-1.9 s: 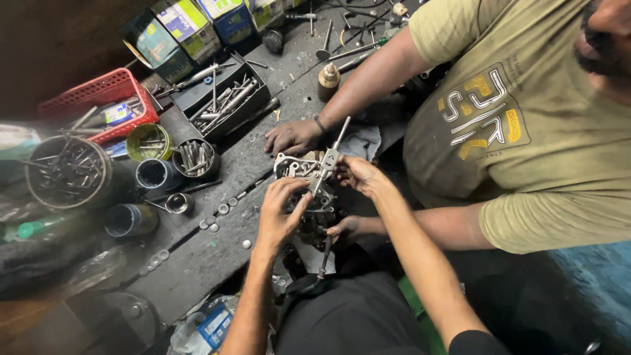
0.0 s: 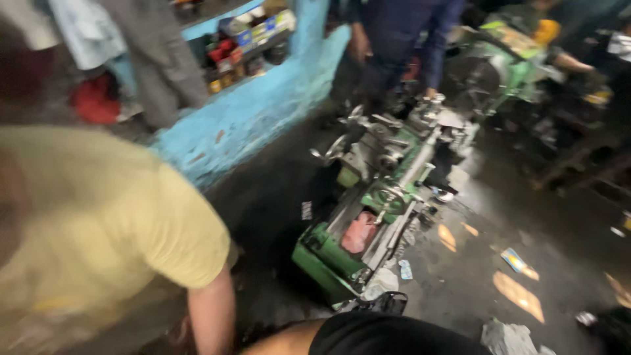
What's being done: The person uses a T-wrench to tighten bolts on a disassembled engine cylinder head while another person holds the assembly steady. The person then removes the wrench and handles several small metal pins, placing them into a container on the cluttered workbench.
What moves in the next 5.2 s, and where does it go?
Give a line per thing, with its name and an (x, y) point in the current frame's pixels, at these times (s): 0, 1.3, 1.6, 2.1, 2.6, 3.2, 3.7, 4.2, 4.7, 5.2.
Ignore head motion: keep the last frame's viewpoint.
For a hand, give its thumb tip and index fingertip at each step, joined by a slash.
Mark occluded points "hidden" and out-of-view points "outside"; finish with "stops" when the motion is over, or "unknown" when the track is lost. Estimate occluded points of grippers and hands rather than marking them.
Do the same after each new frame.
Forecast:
silver T-handle tap wrench: hidden (267, 347) (272, 349) (269, 340) (269, 336) (274, 334) (275, 334) (270, 332) (269, 335) (265, 340)
left hand: (214, 317)/(199, 318) outside outside outside outside outside (295, 348)/(277, 354) outside outside outside

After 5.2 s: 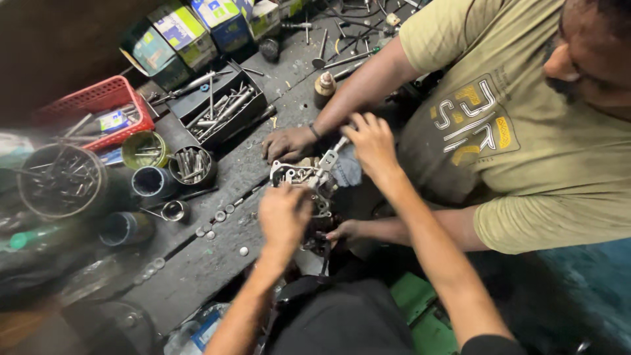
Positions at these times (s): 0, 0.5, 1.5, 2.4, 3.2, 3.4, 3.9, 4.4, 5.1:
silver T-handle tap wrench: (328, 160) (331, 167) (325, 166) (329, 178) (332, 178) (329, 178) (331, 168) (333, 155) (342, 157)
left hand: (310, 200)/(307, 191) (295, 141)/(296, 127) (311, 213)/(269, 186) (322, 214)/(276, 192) (322, 215)/(278, 192) (322, 215)/(276, 193) (317, 148)/(336, 130) (321, 133)/(326, 128) (330, 177)/(335, 164)
right hand: (354, 143)/(343, 133) (357, 199)/(359, 212) (333, 165)/(326, 171) (336, 182)/(332, 182) (339, 185)/(334, 181) (337, 185)/(332, 180) (310, 196)/(336, 170) (338, 186)/(341, 146) (346, 144)/(353, 135)

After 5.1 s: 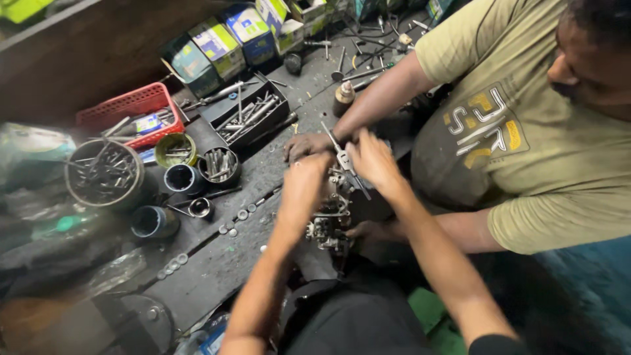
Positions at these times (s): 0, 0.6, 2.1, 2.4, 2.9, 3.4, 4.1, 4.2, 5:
silver T-handle tap wrench: (344, 160) hidden (348, 162) (350, 159) (354, 164) (362, 163) (354, 159) (353, 160) (348, 166)
left hand: (332, 177)/(337, 165) (378, 247)/(373, 234) (320, 215)/(298, 186) (321, 216)/(299, 187) (323, 216)/(301, 186) (325, 216)/(303, 187) (324, 214)/(302, 185) stops
right hand: (348, 147)/(355, 140) (315, 141)/(320, 132) (341, 147)/(371, 150) (344, 186)/(366, 183) (352, 161)/(376, 158) (369, 158)/(389, 162) (375, 146)/(366, 139) (364, 155)/(359, 142) (356, 169)/(337, 154)

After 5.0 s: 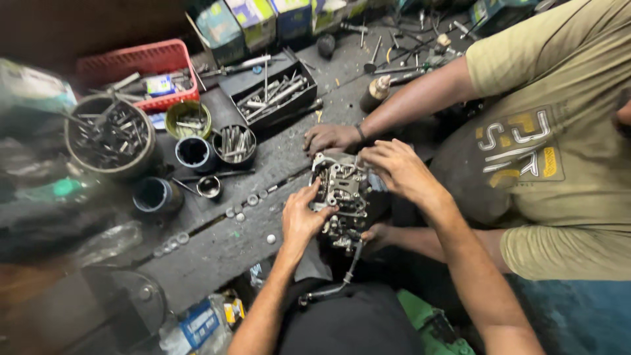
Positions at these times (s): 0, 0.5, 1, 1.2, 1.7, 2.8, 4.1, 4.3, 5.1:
silver T-handle tap wrench: (371, 170) (377, 156) (367, 150) (370, 150) (381, 154) (372, 170) (395, 241) (340, 275) (281, 286)
left hand: (335, 210)/(318, 178) (334, 205)/(316, 174) (333, 204)/(314, 173) (334, 204)/(314, 174) (333, 205)/(314, 174) (334, 208)/(315, 178) (327, 234)/(324, 221) (312, 247)/(315, 233) (266, 264)/(281, 264)
right hand: (378, 174)/(362, 155) (374, 152)/(390, 143) (363, 161)/(370, 146) (374, 169)/(358, 156) (366, 151)/(392, 150) (372, 174)/(355, 154) (403, 234)/(381, 239) (357, 257)/(330, 279) (293, 296)/(284, 285)

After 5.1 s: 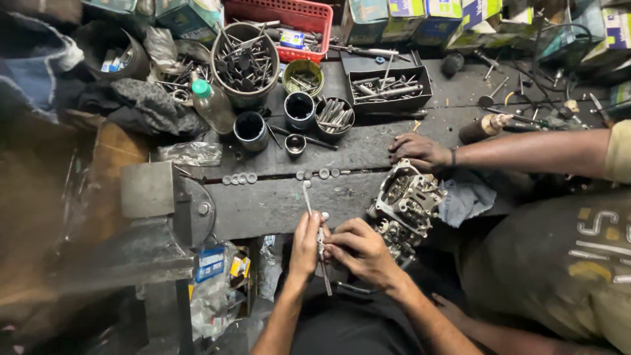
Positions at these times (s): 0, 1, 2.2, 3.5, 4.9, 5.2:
silver T-handle tap wrench: (319, 240) (350, 247) (341, 205) (344, 236) (322, 195) (279, 214)
steel threading tap: hidden (387, 253) (351, 187) (369, 222) (336, 195) (349, 184)
left hand: (313, 216)/(324, 224) (359, 222)/(369, 231) (333, 176)/(338, 180) (350, 242)/(355, 230) (320, 172)/(330, 187) (278, 183)/(289, 199)
right hand: (329, 251)/(327, 237) (381, 257)/(381, 247) (362, 186)/(358, 182) (382, 192)/(377, 195) (349, 197)/(350, 194) (360, 183)/(363, 182)

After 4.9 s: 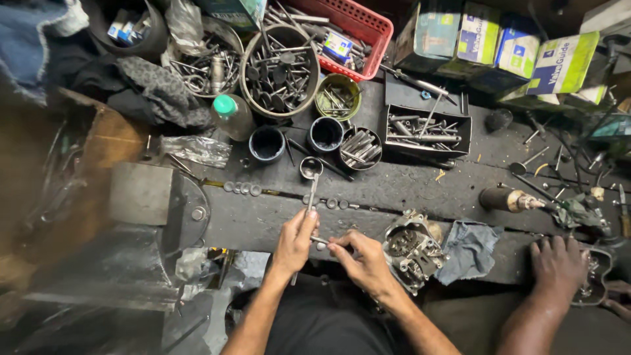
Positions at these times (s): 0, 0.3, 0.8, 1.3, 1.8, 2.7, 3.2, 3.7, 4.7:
silver T-handle tap wrench: (307, 217) (259, 221) (266, 216) (275, 217) (273, 206) (275, 205) (276, 198) stops
steel threading tap: (321, 241) (337, 232) (375, 158) hidden hidden hidden hidden (339, 240) (281, 226)
steel rod-shaped bit: hidden hidden hidden hidden hidden (354, 144) (367, 177) (344, 236) hidden
left hand: (312, 214)/(318, 226) (264, 205)/(272, 223) (272, 215)/(264, 199) (275, 217)/(278, 203) (266, 209)/(270, 205) (268, 206)/(271, 203) (291, 221)/(290, 212) (340, 242)/(348, 225) (279, 223)/(284, 216)
right hand: (334, 247)/(336, 243) (350, 235)/(352, 233) (379, 158)/(384, 151) (381, 149)/(381, 138) (361, 143)/(367, 128) (360, 146)/(365, 138) (381, 186)/(382, 175) (362, 252)/(355, 239) (358, 142)/(360, 129)

